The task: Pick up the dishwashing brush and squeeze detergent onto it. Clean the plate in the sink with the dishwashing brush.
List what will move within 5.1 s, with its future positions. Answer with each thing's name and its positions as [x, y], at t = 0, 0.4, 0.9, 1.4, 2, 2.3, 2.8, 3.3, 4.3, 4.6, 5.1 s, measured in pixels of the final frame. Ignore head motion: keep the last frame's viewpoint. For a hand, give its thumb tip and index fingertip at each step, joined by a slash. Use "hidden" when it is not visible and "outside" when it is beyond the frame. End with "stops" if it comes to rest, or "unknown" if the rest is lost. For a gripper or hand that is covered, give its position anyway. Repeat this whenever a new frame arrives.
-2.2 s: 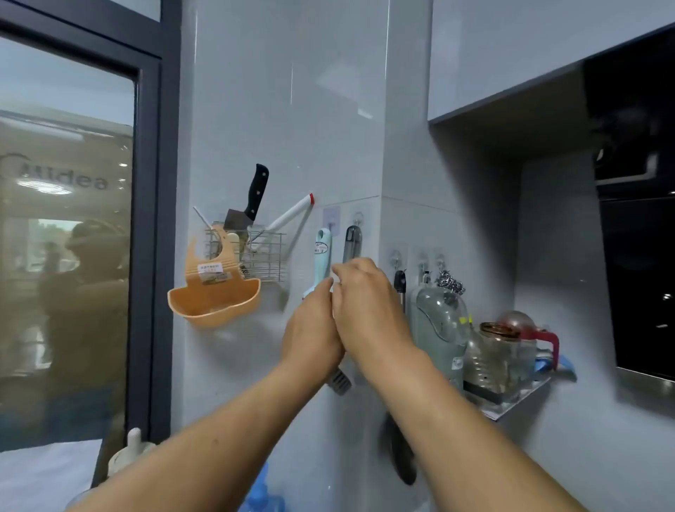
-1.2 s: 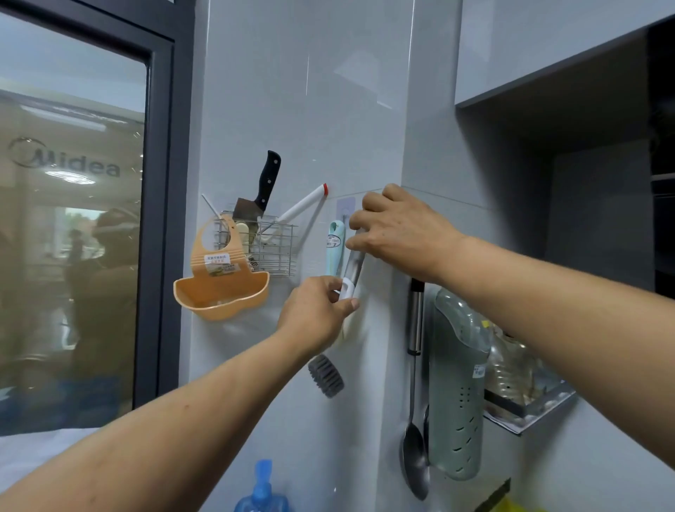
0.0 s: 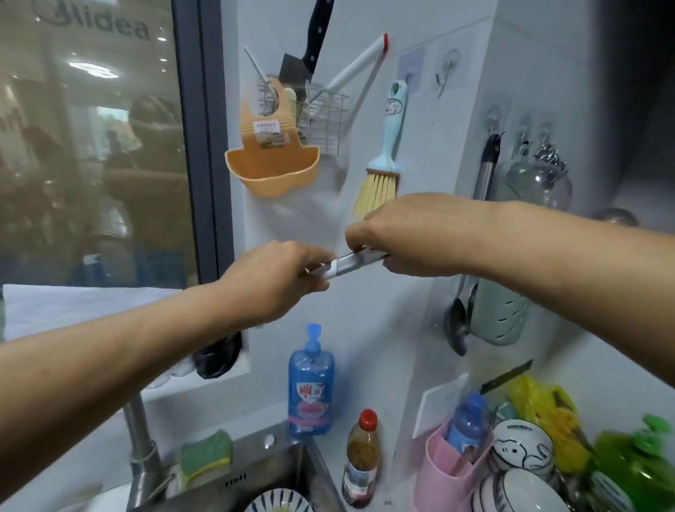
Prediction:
white dishwashing brush with grey handle: [335, 268] [341, 410] [315, 464] [319, 411] [321, 399] [318, 401] [316, 402] [320, 398] outside outside outside
left hand: [328, 279]/[328, 279] [324, 405]/[334, 396] [284, 381]/[309, 359] [278, 343]/[322, 319] [270, 348]/[315, 326] [273, 346]/[315, 326] [273, 348]/[313, 324] [272, 345]/[313, 326] outside outside outside
right hand: [386, 250]/[365, 250] [331, 425]/[341, 414] [319, 488]/outside [325, 432]/[322, 449] [321, 419]/[317, 436] [314, 423]/[311, 441] [320, 422]/[315, 439] [318, 422]/[313, 442] outside outside outside

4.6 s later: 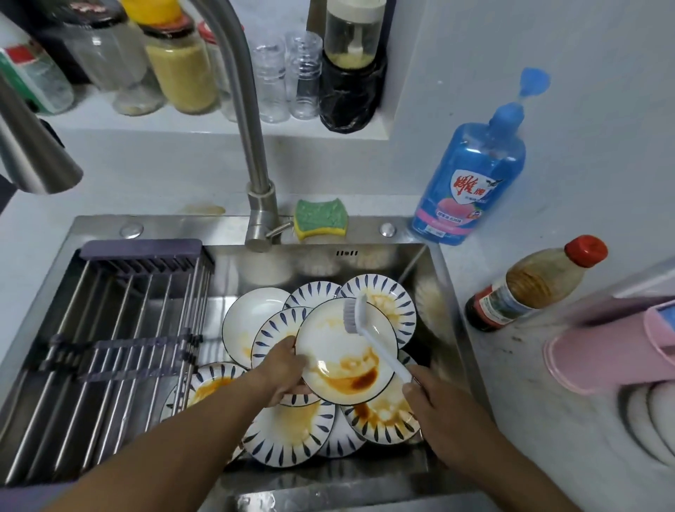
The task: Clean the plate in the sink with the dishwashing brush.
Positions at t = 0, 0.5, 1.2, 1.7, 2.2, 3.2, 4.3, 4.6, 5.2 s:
white dishwashing brush with grey handle: [385, 353] [363, 364] [318, 392] [311, 391] [317, 413] [323, 421] [303, 366] [293, 383] [313, 360]
white plate with thin dark rim: [346, 350] [334, 344] [315, 339] [308, 331] [296, 337] [284, 339] [296, 333] [289, 311] [306, 343]
left hand: [307, 361]/[311, 346] [300, 376]/[304, 339] [276, 390]/[281, 344] [268, 393]/[269, 343] [252, 403]/[254, 345] [246, 408]/[250, 348] [258, 399]/[268, 338] [251, 369]/[259, 331] [247, 320]/[271, 329]
right hand: [406, 377]/[394, 374] [381, 388]/[361, 351] [347, 404]/[323, 359] [342, 394]/[314, 355] [352, 421]/[320, 381] [351, 425]/[326, 401] [323, 375]/[302, 346] [321, 396]/[293, 359] [336, 369]/[313, 335]

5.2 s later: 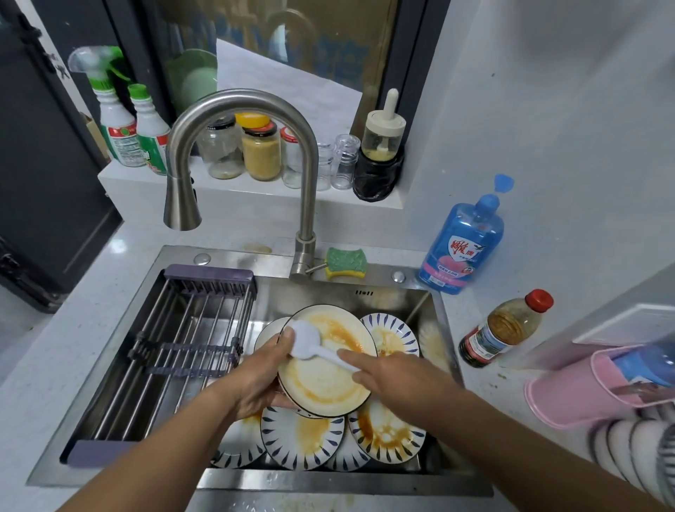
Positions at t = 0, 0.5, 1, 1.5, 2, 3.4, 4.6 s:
white dishwashing brush with grey handle: [340, 360] [382, 343] [387, 364] [366, 358] [361, 349] [399, 358] [387, 349]
white plate with thin dark rim: [327, 360] [308, 358] [327, 378] [313, 385] [318, 383] [318, 337] [311, 344]
left hand: [293, 328]/[307, 339] [276, 318]/[288, 334] [315, 394]/[317, 342] [320, 401]/[321, 371] [322, 404]/[322, 367] [288, 342]/[305, 322] [294, 344]/[305, 330]
right hand: [356, 367]/[340, 342] [377, 364]/[388, 375] [370, 383]/[367, 387] [391, 365]/[373, 359] [373, 350]/[359, 338] [419, 359]/[399, 353] [404, 352]/[382, 343]

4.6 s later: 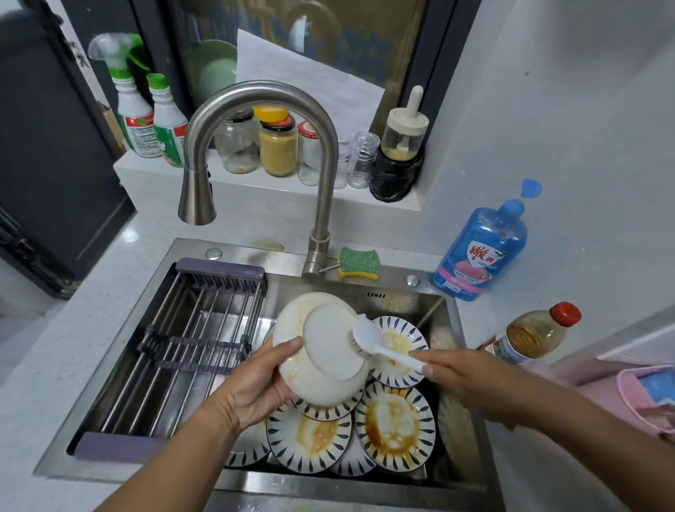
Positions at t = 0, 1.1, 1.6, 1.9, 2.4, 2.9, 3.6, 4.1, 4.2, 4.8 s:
white dishwashing brush with grey handle: [403, 358] [391, 370] [393, 341] [383, 384] [408, 391] [384, 351] [387, 348] [346, 401] [368, 391] [380, 370]
white plate with thin dark rim: [323, 347] [312, 355] [313, 361] [302, 347] [308, 345] [334, 365] [325, 372] [320, 346] [315, 349] [255, 331]
left hand: [306, 347]/[317, 332] [299, 353]/[304, 338] [300, 366]/[312, 347] [289, 339]/[299, 338] [284, 339]/[299, 334] [328, 396]/[347, 379] [285, 347]/[306, 359] [276, 325]/[294, 330] [274, 325]/[290, 327] [207, 314]/[216, 317]
right hand: [421, 362]/[398, 351] [403, 377]/[388, 365] [412, 339]/[394, 333] [402, 388]/[382, 375] [427, 403]/[410, 377] [353, 347]/[361, 367] [405, 359]/[397, 348] [366, 403]/[356, 392] [391, 399]/[375, 375] [379, 393]/[387, 405]

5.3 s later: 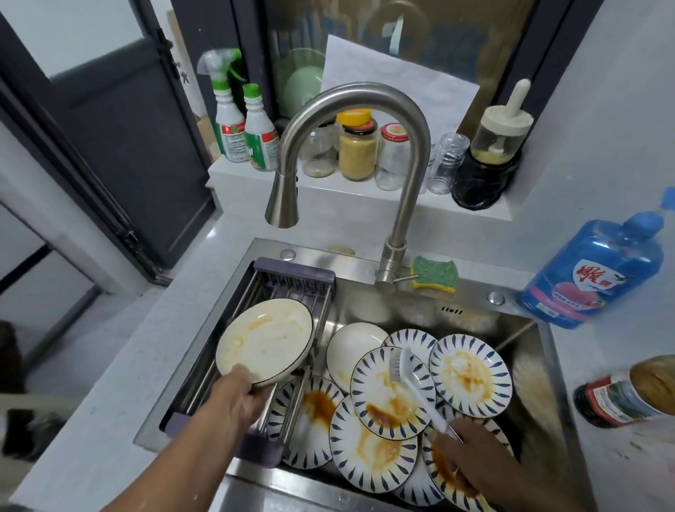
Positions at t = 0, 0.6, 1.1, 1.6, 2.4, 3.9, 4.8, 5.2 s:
white dishwashing brush with grey handle: [424, 401] [420, 406] [411, 406] [434, 398] [446, 430] [474, 394] [447, 416] [511, 398]
white plate with thin dark rim: [265, 341] [263, 359] stops
white plate with blue striped rim: [392, 392] [392, 392] [392, 392] [392, 392] [393, 387] [432, 402] [434, 380] [432, 392]
left hand: [251, 366]/[246, 360] [263, 377]/[267, 371] [271, 381]/[272, 387] [343, 383]/[347, 389] [370, 422]/[375, 397] [403, 429]/[412, 385] [414, 396]/[415, 378] [404, 398]/[409, 370]
right hand: [430, 434]/[446, 452] [425, 440]/[442, 458] [419, 442]/[435, 454] [439, 432]/[455, 447] [461, 441]/[455, 430] [492, 406]/[477, 396] [468, 424]/[447, 405] [540, 417]/[515, 379]

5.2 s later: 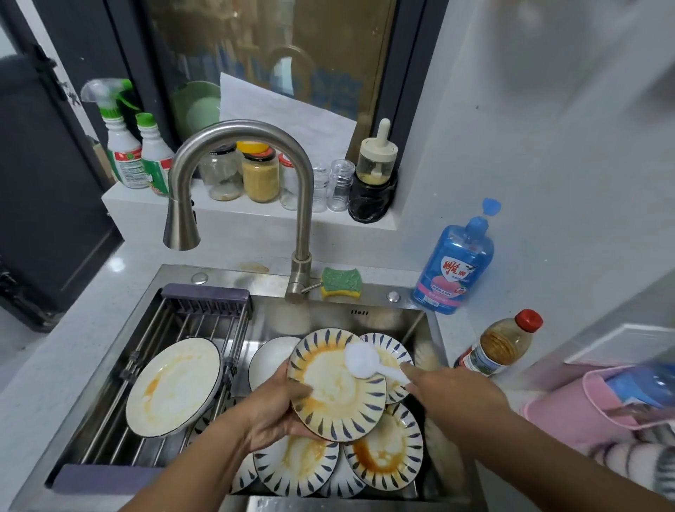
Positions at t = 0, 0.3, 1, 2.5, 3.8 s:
white dishwashing brush with grey handle: [395, 375] [357, 364] [391, 378] [393, 380] [380, 354]
white plate with blue striped rim: [336, 384] [335, 399] [330, 373] [339, 399] [293, 365]
left hand: [312, 394]/[316, 368] [303, 424]/[320, 377] [303, 361]/[302, 347] [318, 455]/[340, 402] [291, 376]/[292, 344]
right hand: [415, 385]/[399, 359] [380, 375]/[362, 346] [404, 387]/[395, 370] [383, 412]/[379, 410] [397, 351]/[390, 365]

